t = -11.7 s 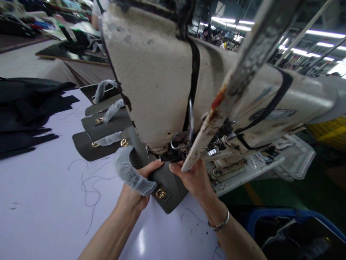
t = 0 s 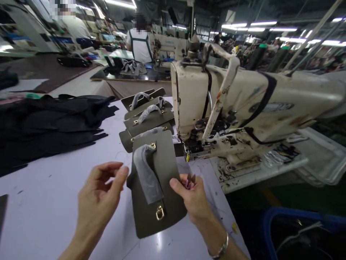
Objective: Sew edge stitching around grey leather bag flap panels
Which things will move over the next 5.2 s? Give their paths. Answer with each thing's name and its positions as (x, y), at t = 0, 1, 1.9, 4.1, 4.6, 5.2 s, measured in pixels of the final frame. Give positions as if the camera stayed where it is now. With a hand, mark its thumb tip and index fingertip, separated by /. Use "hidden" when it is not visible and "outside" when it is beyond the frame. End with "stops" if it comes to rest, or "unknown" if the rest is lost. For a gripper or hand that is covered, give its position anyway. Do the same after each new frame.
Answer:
grey leather flap panel with wrapped handle: (154, 182) (161, 142) (162, 139) (139, 162) (137, 173) (161, 169)
pink thread snips: (190, 183) (198, 166) (197, 162) (196, 164) (199, 163) (206, 162)
left hand: (130, 169)/(124, 166) (163, 141)/(160, 139) (165, 136)/(162, 130) unknown
right hand: (171, 180)/(177, 194) (184, 161)/(179, 175) (185, 153)/(180, 167) (185, 157)/(188, 172) (187, 158)/(191, 170) (194, 156)/(194, 168)

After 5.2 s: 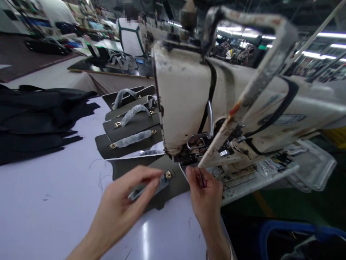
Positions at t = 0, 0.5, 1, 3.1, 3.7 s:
pink thread snips: (201, 178) (159, 173) (156, 169) (198, 174) (194, 189)
left hand: (157, 185)/(163, 178) (139, 158)/(142, 149) (128, 150)/(134, 141) (175, 191)/(177, 197) (179, 192)/(181, 208)
right hand: (187, 171)/(186, 186) (165, 163)/(148, 167) (161, 160)/(152, 163) (180, 177)/(182, 182) (183, 185)/(184, 203)

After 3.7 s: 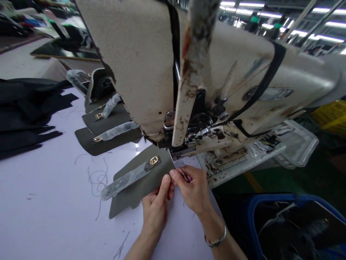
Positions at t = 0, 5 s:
grey leather flap panel with wrapped handle: (141, 179) (134, 189)
pink thread snips: (184, 175) (174, 166)
left hand: (170, 178)/(173, 193) (161, 150)/(155, 147)
right hand: (173, 171)/(174, 188) (164, 156)/(164, 172)

